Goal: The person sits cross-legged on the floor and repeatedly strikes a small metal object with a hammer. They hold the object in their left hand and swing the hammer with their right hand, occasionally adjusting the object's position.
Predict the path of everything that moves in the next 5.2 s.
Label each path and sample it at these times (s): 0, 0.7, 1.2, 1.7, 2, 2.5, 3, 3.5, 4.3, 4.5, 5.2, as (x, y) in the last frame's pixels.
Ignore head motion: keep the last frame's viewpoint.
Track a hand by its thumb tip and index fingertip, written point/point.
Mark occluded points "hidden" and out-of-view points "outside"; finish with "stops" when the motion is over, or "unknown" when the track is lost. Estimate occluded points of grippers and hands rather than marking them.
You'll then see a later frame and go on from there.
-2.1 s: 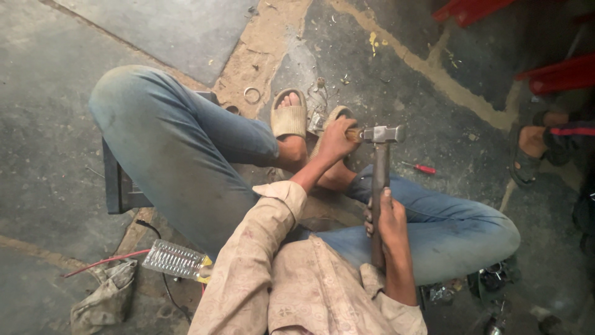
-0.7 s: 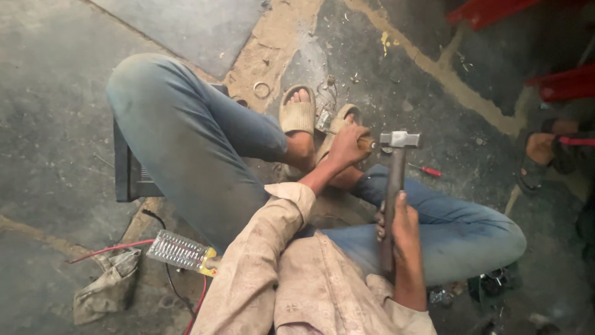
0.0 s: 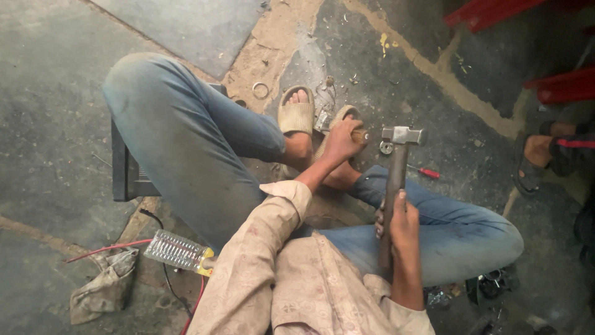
steel hammer with dark handle: (397, 174) (378, 169) (402, 175) (391, 177) (396, 177) (394, 177) (393, 178) (394, 176) (396, 176) (426, 179) (400, 177)
right hand: (405, 192)/(385, 208) (395, 193)/(382, 209) (406, 192)/(385, 208) (398, 195)/(379, 211) (402, 195)/(382, 211) (402, 196)/(382, 211) (401, 196)/(381, 213) (401, 197)/(382, 213) (389, 191)/(375, 208) (426, 196)/(404, 209) (404, 197)/(385, 211)

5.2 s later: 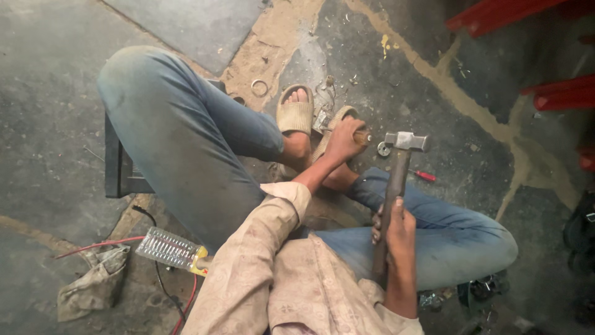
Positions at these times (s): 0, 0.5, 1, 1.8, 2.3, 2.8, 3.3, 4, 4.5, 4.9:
steel hammer with dark handle: (397, 179) (382, 181) (426, 183) (386, 162) (367, 157) stops
large screwdriver with amber handle: (360, 137) (357, 134) (361, 142) (346, 106) (350, 290) (377, 305) (382, 309) (378, 304) (310, 211) (318, 88)
left hand: (367, 138)/(364, 126) (363, 140)/(363, 129) (360, 140)/(363, 124) (372, 106)/(363, 101) (387, 155)/(381, 141) (386, 146)/(379, 132) (385, 156)/(378, 142) (384, 169)/(375, 156) (346, 184)/(338, 174) (338, 88)/(330, 96)
right hand: (401, 199)/(382, 213) (378, 216)/(374, 222) (425, 209)/(399, 218) (373, 169)/(375, 173) (357, 166)/(367, 164) (354, 166)/(363, 165) stops

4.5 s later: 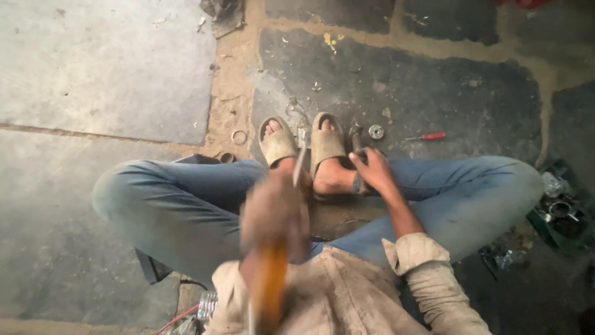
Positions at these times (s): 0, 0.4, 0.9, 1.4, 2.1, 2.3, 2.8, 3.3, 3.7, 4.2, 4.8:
steel hammer with dark handle: (357, 146) (358, 148) (357, 153) (354, 157) (361, 152) (365, 138) (364, 140) (376, 143) (364, 156) (360, 160) (353, 157)
large screwdriver with amber handle: (279, 237) (278, 115) (294, 114) (298, 126) (311, 131) (312, 129) (316, 125) (314, 122) (316, 124) stops
left hand: (300, 199)/(293, 192) (294, 107)/(292, 116) (312, 117)/(305, 124) (316, 122)/(309, 131) (326, 130)/(317, 138) (328, 127)/(327, 131) (328, 123)/(329, 127) (328, 124)/(327, 120) (328, 124)/(327, 126) (327, 123)/(328, 127) (330, 129)/(329, 126)
right hand: (352, 157)/(361, 154) (349, 159)/(360, 156) (348, 163)/(362, 158) (346, 165)/(362, 156) (348, 150)/(353, 152) (358, 147)/(363, 144) (366, 165)/(376, 159) (368, 164)/(371, 178) (365, 172)/(365, 180) (362, 177)/(361, 184) (352, 171)/(365, 167)

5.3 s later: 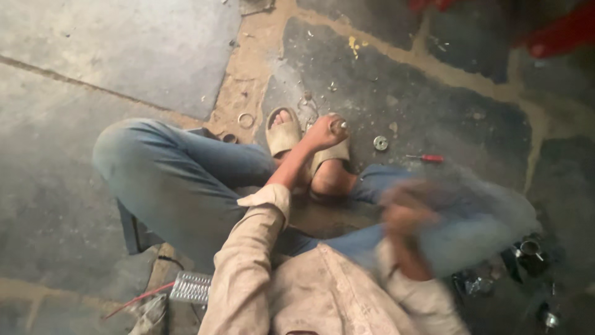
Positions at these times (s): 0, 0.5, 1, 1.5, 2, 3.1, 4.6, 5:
steel hammer with dark handle: (437, 191) (399, 156) (397, 147) (380, 170) (378, 167) (552, 219) (372, 157) (412, 157)
large screwdriver with amber handle: (337, 127) (335, 125) (339, 131) (329, 119) (328, 119) (334, 119) (329, 114) (337, 116)
left hand: (348, 129)/(345, 121) (345, 130)/(343, 125) (349, 132)/(346, 120) (341, 122)/(337, 123) (341, 121)/(335, 123) (345, 122)/(338, 120) (341, 113)/(334, 112) (345, 112)/(340, 105)
right hand: (431, 198)/(406, 199) (406, 182)/(395, 193) (392, 168)/(379, 186) (385, 184)/(374, 199) (383, 181)/(374, 195) (501, 203)/(456, 196) (383, 175)/(377, 186) (413, 178)/(394, 187)

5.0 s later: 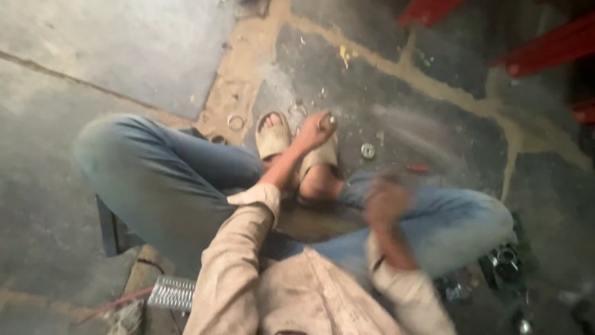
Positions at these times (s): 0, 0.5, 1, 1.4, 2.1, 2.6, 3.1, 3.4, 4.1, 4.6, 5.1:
steel hammer with dark handle: (398, 163) (356, 175) (356, 172) (349, 173) (354, 170) (538, 194) (373, 168) (362, 171) (355, 174) stops
large screwdriver with amber handle: (326, 122) (311, 110) (314, 114) (314, 113) (313, 113) (324, 120) (323, 107) (317, 108) (308, 120) stops
left hand: (334, 118)/(329, 111) (327, 108)/(319, 109) (328, 112)/(318, 106) (328, 112)/(316, 101) (328, 113)/(319, 111) (336, 118)/(327, 114) (336, 112)/(326, 94) (333, 112)/(323, 98) (325, 119)/(318, 125) stops
right hand: (399, 183)/(380, 192) (363, 188)/(352, 204) (362, 184)/(351, 201) (356, 187)/(345, 201) (361, 184)/(351, 198) (482, 183)/(457, 180) (380, 182)/(369, 200) (370, 182)/(359, 199) (364, 182)/(352, 199) stops

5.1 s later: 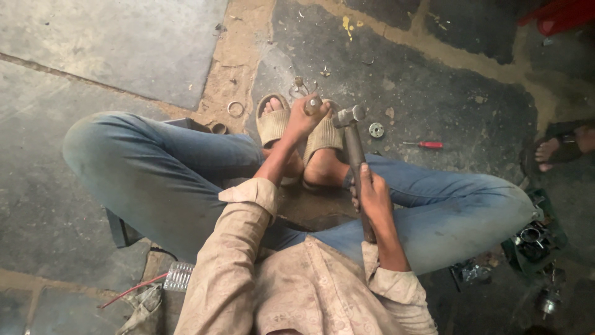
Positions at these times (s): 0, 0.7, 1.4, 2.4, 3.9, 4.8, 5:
steel hammer with dark handle: (356, 156) (354, 153) (507, 144) (358, 159) (374, 147) (343, 155) (347, 150)
large screwdriver with amber handle: (311, 105) (307, 105) (324, 112) (312, 104) (330, 115) (321, 112) (317, 110)
left hand: (327, 104)/(322, 111) (324, 104)/(319, 109) (338, 111)/(333, 110) (328, 107)/(323, 112) (340, 118)/(338, 106) (334, 112)/(335, 106) (331, 110)/(325, 111)
right hand: (365, 165)/(354, 183) (364, 164)/(351, 181) (461, 163)/(440, 168) (366, 173)/(355, 188) (380, 163)/(368, 177) (350, 161)/(355, 156) (348, 163)/(348, 160)

